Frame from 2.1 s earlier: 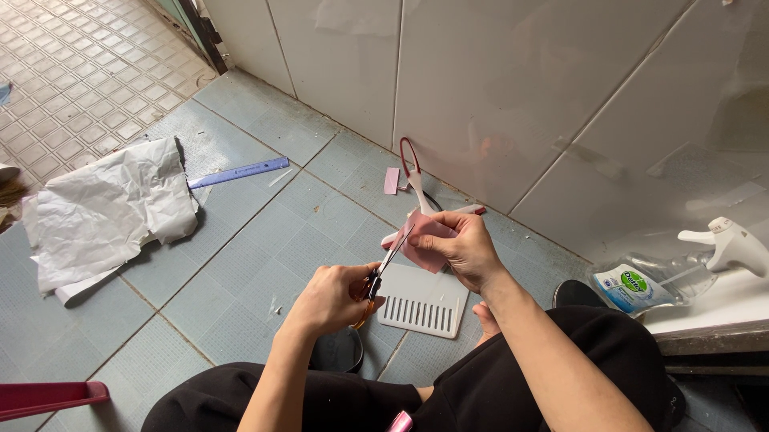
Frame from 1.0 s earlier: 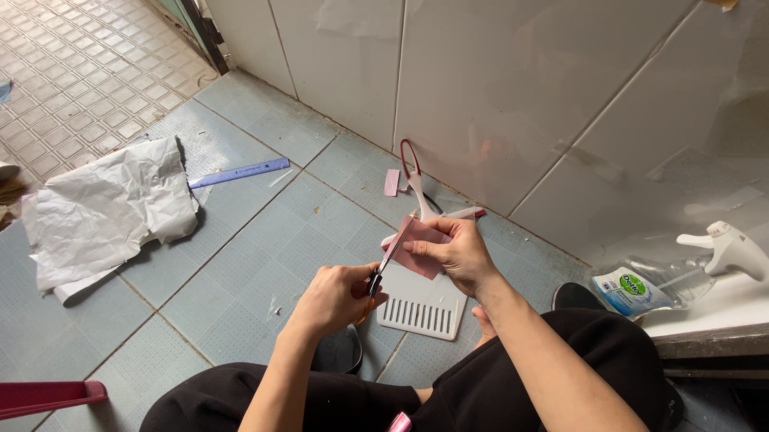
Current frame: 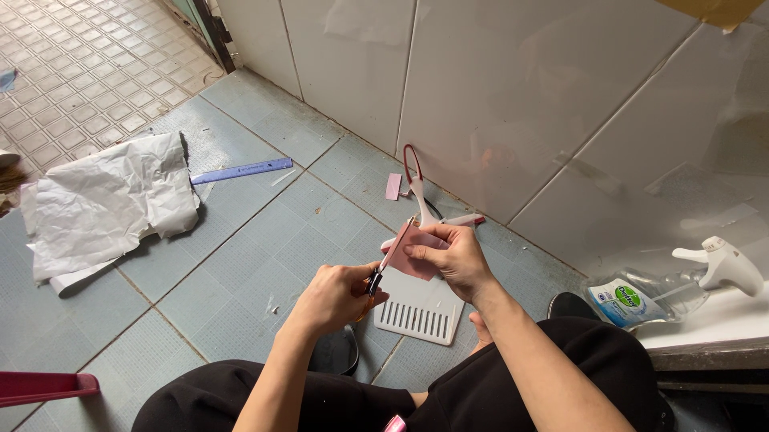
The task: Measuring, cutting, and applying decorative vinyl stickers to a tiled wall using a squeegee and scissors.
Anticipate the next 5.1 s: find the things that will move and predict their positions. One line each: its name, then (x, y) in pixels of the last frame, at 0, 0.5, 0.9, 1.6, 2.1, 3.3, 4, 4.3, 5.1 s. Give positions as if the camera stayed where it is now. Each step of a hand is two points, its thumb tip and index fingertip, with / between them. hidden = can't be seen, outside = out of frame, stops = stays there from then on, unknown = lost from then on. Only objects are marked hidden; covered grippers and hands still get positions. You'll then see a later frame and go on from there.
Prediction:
orange and black scissors: (379, 274) (362, 259) (352, 246) (335, 241) (357, 252) (378, 268) (368, 260) (375, 270) (379, 262)
pink vinyl sticker square: (415, 252) (416, 255) (398, 278) (397, 249) (405, 255) (408, 246) (410, 240) (413, 239) (406, 248)
left hand: (385, 294)/(382, 282) (377, 283)/(368, 242) (377, 270)/(370, 236) (365, 257)/(357, 239) (378, 270)/(373, 249) (389, 293)/(382, 273) (379, 286)/(366, 274) (384, 292)/(369, 283) (394, 286)/(380, 267)
right hand: (409, 248)/(407, 238) (410, 248)/(415, 234) (402, 274)/(392, 258) (405, 251)/(403, 243) (408, 248)/(404, 245) (414, 240)/(411, 239) (429, 220)/(419, 229) (424, 230)/(418, 232) (412, 240)/(407, 240)

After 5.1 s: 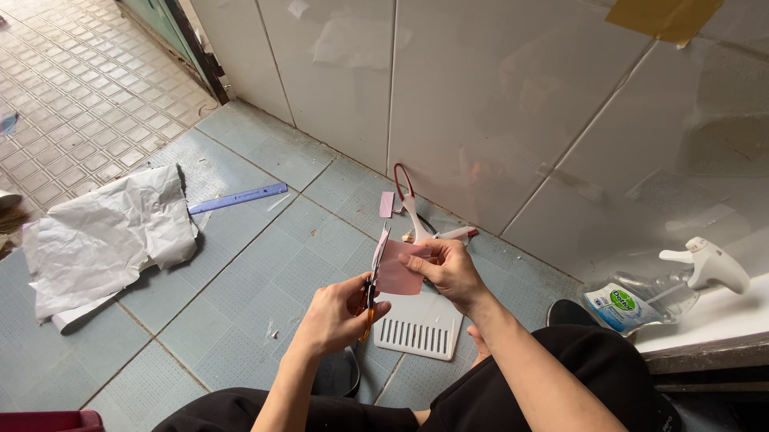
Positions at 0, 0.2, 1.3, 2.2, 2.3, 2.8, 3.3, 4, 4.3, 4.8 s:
orange and black scissors: (373, 282) (371, 281) (356, 278) (372, 307) (390, 336) hidden hidden hidden hidden hidden
pink vinyl sticker square: (399, 266) (399, 266) (400, 267) (404, 256) (436, 227) (491, 196) (484, 206) outside outside outside
left hand: (389, 306)/(375, 287) (386, 307)/(373, 290) (372, 299)/(360, 269) (385, 327)/(373, 306) (387, 357)/(372, 335) unknown
right hand: (404, 259)/(399, 259) (404, 259)/(400, 259) (404, 259)/(400, 260) (412, 257)/(410, 255) (435, 236)/(432, 231) (494, 207)/(488, 218) (493, 216)/(489, 216) outside outside outside

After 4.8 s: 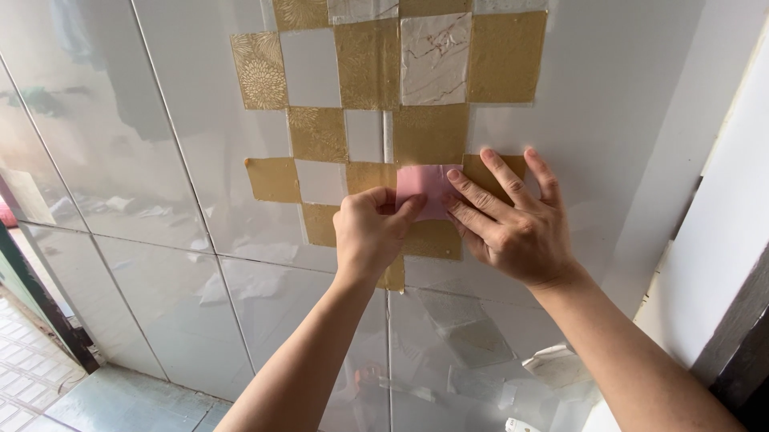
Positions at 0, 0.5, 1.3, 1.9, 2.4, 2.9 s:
pink vinyl sticker square: (428, 192) (433, 179) (458, 175) (428, 209) (440, 187) (437, 203)
left hand: (420, 197)/(408, 199) (463, 254)/(430, 174) (454, 265)/(426, 166) (429, 284)/(395, 183) (445, 282)/(424, 196) (432, 320)/(419, 226)
right hand: (452, 210)/(452, 203) (440, 249)/(433, 197) (441, 290)/(433, 181) (446, 293)/(450, 192) (437, 296)/(436, 227) (439, 317)/(433, 240)

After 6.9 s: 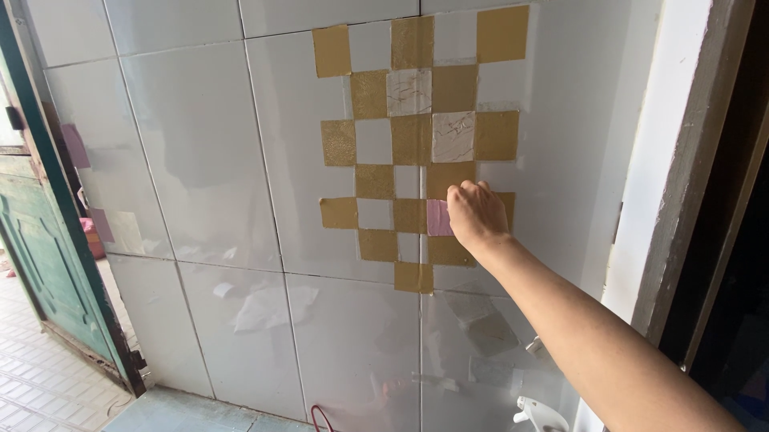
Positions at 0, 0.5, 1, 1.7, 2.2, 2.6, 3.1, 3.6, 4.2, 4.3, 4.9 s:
pink vinyl sticker square: (441, 217) (445, 220) (448, 217) (454, 221) (451, 222) (456, 223) (447, 219) (446, 222) (454, 217) stops
white slotted plastic squeegee: hidden hidden hidden (415, 233) (414, 234) (428, 237) (394, 234) (386, 237) (414, 247) (414, 248) (419, 251)
right hand: (461, 202)/(463, 208) (454, 213)/(460, 211) (452, 219)/(469, 223) (456, 215)/(467, 222) (458, 216)/(467, 220) (459, 218)/(470, 225) (455, 215)/(468, 223) (456, 218)/(467, 223) (452, 231)/(466, 223) stops

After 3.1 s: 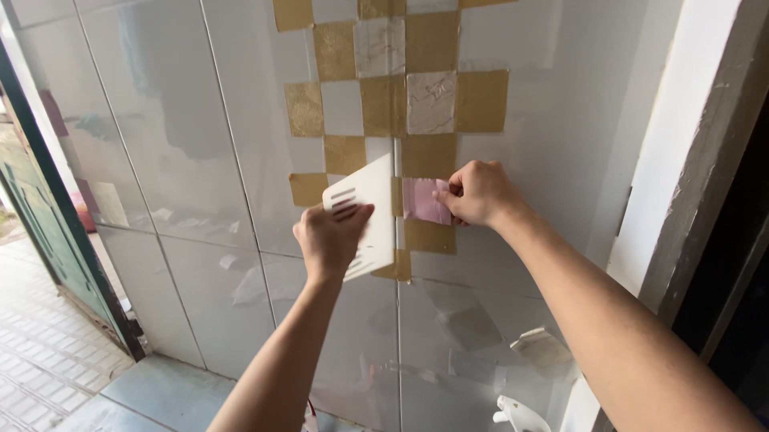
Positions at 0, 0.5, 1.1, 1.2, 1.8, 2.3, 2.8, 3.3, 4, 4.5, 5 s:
white slotted plastic squeegee: (362, 216) (355, 218) (386, 231) (385, 232) (390, 236) (387, 238) (371, 248) (381, 252) (380, 225) (366, 219) (364, 226)
left hand: (374, 207)/(357, 207) (365, 210)/(351, 211) (393, 225)/(379, 228) (394, 225)/(378, 225) (396, 228)/(378, 225) (395, 232)/(375, 234) (382, 239)/(365, 241) (389, 242)/(373, 247) (385, 214)/(370, 221) (378, 203)/(359, 212) (370, 212)/(352, 225)
right hand: (436, 195)/(451, 205) (438, 199)/(451, 205) (432, 214)/(449, 205) (432, 215)/(447, 206) (433, 215)/(447, 208) (438, 214)/(450, 207) (436, 214)/(449, 204) (437, 215)/(449, 204) (433, 205)/(451, 210) (435, 202)/(452, 212) (439, 198)/(456, 210)

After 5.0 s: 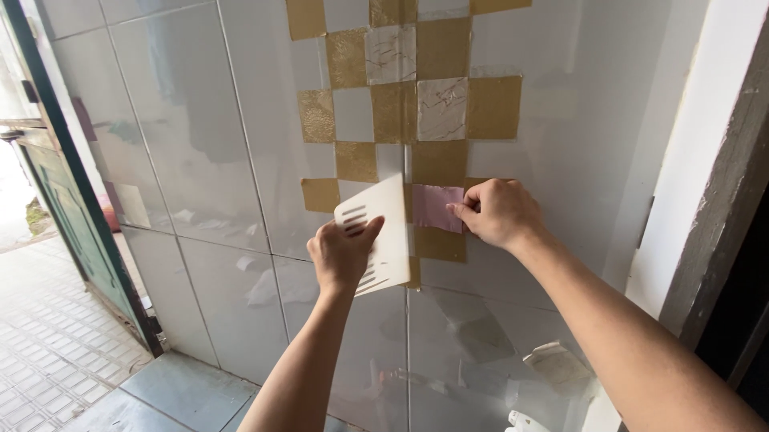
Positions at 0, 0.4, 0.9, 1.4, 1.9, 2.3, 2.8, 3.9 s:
pink vinyl sticker square: (437, 208) (437, 211) (438, 206) (442, 209) (441, 212) (444, 205) (445, 206) (454, 209)
white slotted plastic squeegee: (375, 235) (371, 231) (378, 253) (382, 255) (387, 264) (391, 246) (385, 250) (420, 244)
left hand: (381, 221)/(363, 233) (380, 239)/(394, 208) (392, 267)/(412, 238) (398, 267)/(417, 238) (406, 276)/(424, 248) (413, 265)/(430, 233) (407, 264)/(422, 232) (415, 234)/(407, 227)

